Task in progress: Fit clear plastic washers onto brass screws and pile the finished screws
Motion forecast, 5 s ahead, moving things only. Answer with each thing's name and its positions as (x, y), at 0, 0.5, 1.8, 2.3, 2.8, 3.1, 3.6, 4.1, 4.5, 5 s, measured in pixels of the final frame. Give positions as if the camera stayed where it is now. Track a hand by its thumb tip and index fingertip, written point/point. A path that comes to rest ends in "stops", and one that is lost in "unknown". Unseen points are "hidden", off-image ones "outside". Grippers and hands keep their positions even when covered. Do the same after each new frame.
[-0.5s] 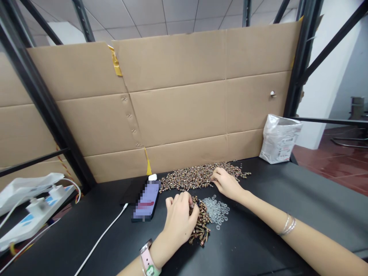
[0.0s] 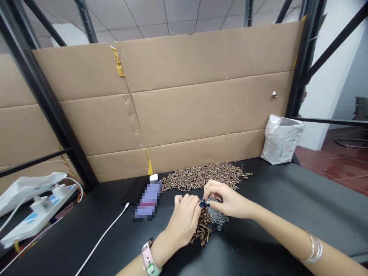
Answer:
left hand: (199, 204)/(200, 213) (204, 206)/(202, 214) (202, 202)/(201, 214) (202, 202)/(204, 216) (201, 202)/(202, 215) (196, 198)/(197, 212) (195, 205)/(193, 210) (195, 204)/(194, 208) (194, 203)/(194, 207) (185, 196)/(188, 196)
right hand: (210, 204)/(206, 201) (201, 200)/(208, 210) (202, 199)/(210, 211) (202, 197)/(210, 210) (201, 198)/(208, 210) (207, 192)/(209, 202) (208, 187)/(205, 184) (204, 182)/(202, 184) (203, 189)/(200, 184) (193, 192)/(190, 191)

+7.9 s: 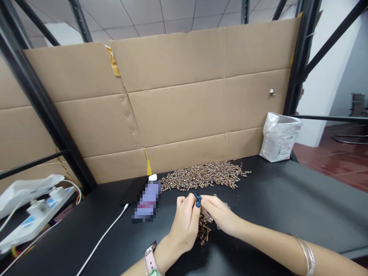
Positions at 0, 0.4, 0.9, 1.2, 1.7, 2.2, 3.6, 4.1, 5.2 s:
left hand: (197, 203)/(199, 212) (198, 203)/(201, 216) (199, 204)/(200, 210) (196, 200)/(198, 212) (190, 197)/(193, 208) (192, 204)/(191, 211) (200, 205)/(198, 208) (200, 205)/(202, 210) (196, 203)/(199, 211)
right hand: (199, 197)/(206, 212) (199, 196)/(207, 211) (200, 197)/(207, 210) (198, 197)/(205, 207) (201, 198)/(204, 198) (217, 186)/(213, 186) (202, 198)/(210, 206) (201, 198)/(208, 209) (202, 197)/(205, 208)

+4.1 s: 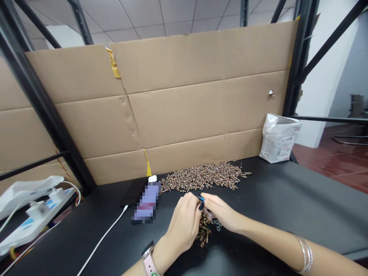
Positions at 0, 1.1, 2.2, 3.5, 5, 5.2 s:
left hand: (199, 206)/(202, 211) (196, 204)/(199, 213) (189, 202)/(188, 214) (191, 199)/(193, 203) (199, 205)/(199, 213) (198, 203)/(197, 216)
right hand: (201, 199)/(207, 210) (202, 198)/(204, 209) (214, 195)/(210, 192) (208, 189)/(205, 190) (199, 199)/(205, 210) (199, 200)/(205, 213)

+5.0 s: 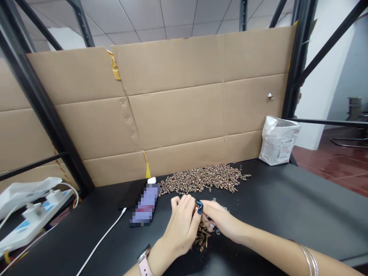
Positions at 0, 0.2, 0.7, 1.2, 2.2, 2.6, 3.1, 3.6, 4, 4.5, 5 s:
left hand: (198, 209)/(198, 217) (198, 207)/(196, 220) (197, 206)/(198, 217) (199, 209)/(199, 218) (196, 206)/(198, 217) (190, 204)/(189, 217) (193, 208)/(191, 215) outside/(194, 251) (190, 199)/(189, 202) (198, 209)/(200, 215) (198, 209)/(200, 219)
right hand: (198, 203)/(204, 214) (199, 204)/(204, 217) (200, 206)/(203, 211) (199, 205)/(205, 211) (201, 203)/(205, 207) (216, 201)/(211, 199) (212, 191)/(209, 191) (210, 188)/(208, 187) (203, 199)/(202, 196) (200, 197)/(204, 212) (198, 204)/(204, 214)

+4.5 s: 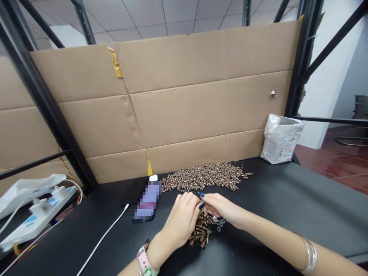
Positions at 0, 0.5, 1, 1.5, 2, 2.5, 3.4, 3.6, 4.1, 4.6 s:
left hand: (199, 205)/(201, 211) (200, 205)/(201, 214) (201, 205)/(199, 215) (194, 202)/(191, 213) (192, 204)/(189, 211) (198, 203)/(195, 209) (200, 205)/(199, 214) (199, 203)/(198, 215) (198, 201)/(199, 214) (193, 204)/(191, 212)
right hand: (201, 194)/(205, 208) (199, 199)/(205, 210) (199, 200)/(208, 208) (213, 204)/(209, 201) (212, 182)/(214, 183) (210, 181)/(211, 189) unknown

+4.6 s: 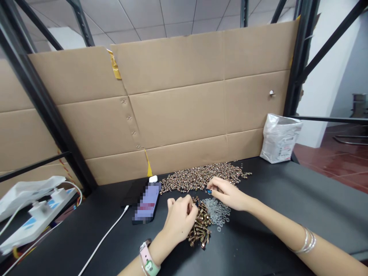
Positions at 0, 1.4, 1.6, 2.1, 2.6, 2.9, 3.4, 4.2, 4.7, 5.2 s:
left hand: (193, 204)/(192, 212) (198, 204)/(198, 208) (199, 205)/(199, 212) (201, 205)/(200, 214) (199, 204)/(200, 214) (194, 199)/(197, 211) (191, 208)/(190, 208) (198, 204)/(197, 205) (202, 206)/(200, 216) (202, 205)/(202, 217)
right hand: (212, 190)/(210, 192) (202, 194)/(206, 204) (199, 197)/(207, 214) (201, 199)/(209, 214) (201, 200)/(209, 216) (203, 201)/(207, 209) (217, 183)/(213, 181) (202, 199)/(203, 199) (200, 203)/(204, 211) (202, 200)/(206, 212)

